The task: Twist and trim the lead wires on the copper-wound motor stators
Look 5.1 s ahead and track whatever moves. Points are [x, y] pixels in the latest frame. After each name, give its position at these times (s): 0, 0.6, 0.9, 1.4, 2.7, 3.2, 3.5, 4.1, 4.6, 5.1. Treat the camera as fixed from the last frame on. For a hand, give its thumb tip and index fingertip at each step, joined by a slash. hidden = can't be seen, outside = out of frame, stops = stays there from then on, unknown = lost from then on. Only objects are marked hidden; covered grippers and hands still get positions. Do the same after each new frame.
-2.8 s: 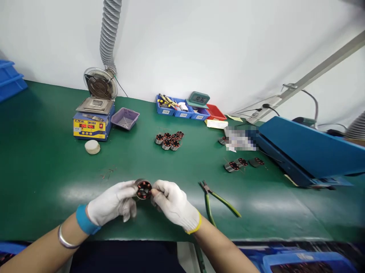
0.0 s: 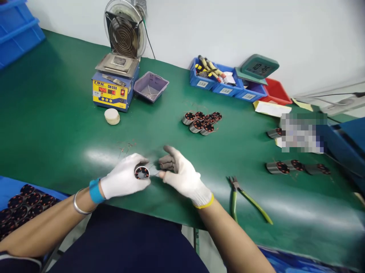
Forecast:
copper-wound motor stator: [142, 173] [143, 176] [142, 174] [141, 173] [142, 178] [143, 180] [156, 190] [157, 196] [154, 182] [152, 179]
left hand: [146, 176]/[148, 163] [147, 162]/[146, 164] [148, 182]/[141, 169] [148, 180]/[141, 171] [149, 184]/[144, 175] [144, 182]/[149, 175] unknown
right hand: [156, 173]/[161, 148] [152, 183]/[153, 156] [159, 171]/[154, 161] [159, 173]/[158, 171] [156, 183]/[156, 180] [157, 186]/[155, 186] [163, 198]/[163, 201] [169, 194]/[171, 200] [169, 191]/[166, 194] [162, 184]/[159, 180]

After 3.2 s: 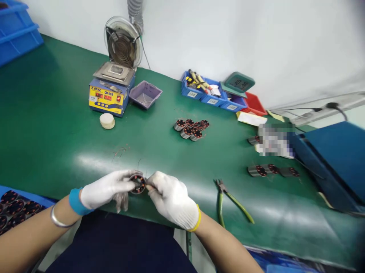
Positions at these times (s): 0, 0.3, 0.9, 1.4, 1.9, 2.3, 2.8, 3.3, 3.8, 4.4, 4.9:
copper-wound motor stator: [137, 183] [149, 192] [150, 197] [148, 184] [145, 182] [145, 180] [144, 180] [143, 184] [144, 183] [146, 184] [146, 195]
right hand: [150, 188]/[148, 188] [155, 199]/[156, 203] [161, 195]/[163, 200] [162, 193]/[159, 196] [155, 187]/[152, 183] [164, 209]/[159, 198] [155, 193]/[150, 188] [159, 190]/[157, 189] [159, 197]/[158, 193] [157, 189]/[157, 195] [159, 198]/[159, 202]

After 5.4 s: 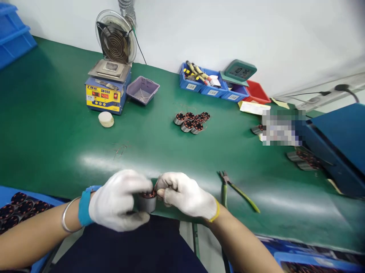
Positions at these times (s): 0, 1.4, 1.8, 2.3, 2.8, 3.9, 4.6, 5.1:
copper-wound motor stator: [148, 199] [142, 186] [144, 184] [143, 184] [143, 184] [143, 180] [145, 174] [154, 166]
right hand: [159, 193]/[161, 197] [159, 186]/[161, 171] [155, 178]/[157, 179] [163, 175]/[163, 177] [161, 176]/[157, 172] [160, 175]/[156, 182] [217, 182]/[232, 166] [229, 201]/[234, 185]

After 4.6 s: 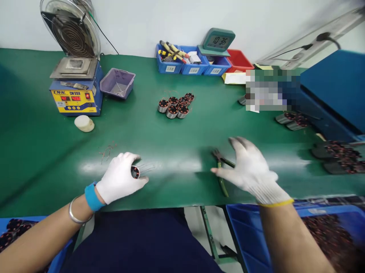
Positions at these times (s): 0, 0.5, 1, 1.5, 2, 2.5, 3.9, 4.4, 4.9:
copper-wound motor stator: [134, 172] [142, 163] [141, 159] [141, 159] [141, 160] [141, 160] [141, 160] [133, 162] [133, 165]
green-handled cutting pliers: [224, 165] [223, 169] [185, 174] [164, 176] [163, 172] [164, 173] [166, 170] [182, 163] [184, 161]
left hand: [143, 175]/[139, 163] [145, 165]/[144, 164] [144, 162]/[143, 161] [143, 161]/[143, 161] [143, 162]/[143, 161] [143, 162]/[144, 161] [142, 165]/[145, 159] [130, 157]/[125, 138] [138, 169]/[133, 165]
right hand: [210, 163]/[222, 143] [224, 178]/[227, 162] [186, 185]/[176, 160] [163, 188]/[153, 175] [163, 186]/[156, 175] [165, 185]/[156, 176] [166, 181]/[159, 172] [181, 169]/[179, 152] [145, 163]/[142, 165]

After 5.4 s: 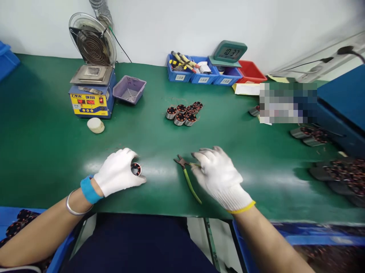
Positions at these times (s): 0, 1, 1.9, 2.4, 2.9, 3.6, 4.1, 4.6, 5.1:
copper-wound motor stator: [135, 169] [140, 167] [135, 173] [186, 153] [263, 136] stops
green-handled cutting pliers: [189, 169] [178, 176] [168, 168] [179, 167] stops
copper-wound motor stator: [171, 113] [171, 113] [171, 113] [171, 113] [171, 113] [140, 173] [141, 172] [146, 171] [147, 171]
left hand: [143, 175]/[136, 163] [146, 162]/[146, 166] [120, 141]/[121, 139] [124, 170]/[121, 150] [118, 165]/[111, 145] [142, 181]/[136, 148] [143, 179]/[131, 140] [143, 175]/[142, 147] [143, 174]/[140, 148]
right hand: [192, 166]/[194, 155] [180, 186]/[172, 164] [166, 176]/[166, 157] [186, 155]/[184, 145] [179, 125]/[183, 114] [162, 178]/[160, 160] [142, 165]/[140, 166] [154, 196]/[149, 189] [147, 158]/[146, 162]

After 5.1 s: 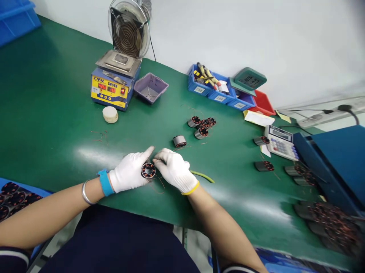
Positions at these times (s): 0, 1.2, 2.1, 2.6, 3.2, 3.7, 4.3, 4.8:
copper-wound motor stator: [148, 171] [148, 173] [146, 173] [155, 196] [149, 190] [151, 190] [149, 189] [145, 177]
left hand: [149, 174]/[152, 147] [151, 175]/[147, 167] [156, 186]/[154, 171] unknown
right hand: [157, 160]/[154, 163] [157, 188]/[159, 183] [159, 181]/[159, 187] [163, 199]/[166, 203] [166, 196]/[171, 203] [169, 196]/[168, 200] [163, 195]/[164, 199] [166, 179]/[167, 164]

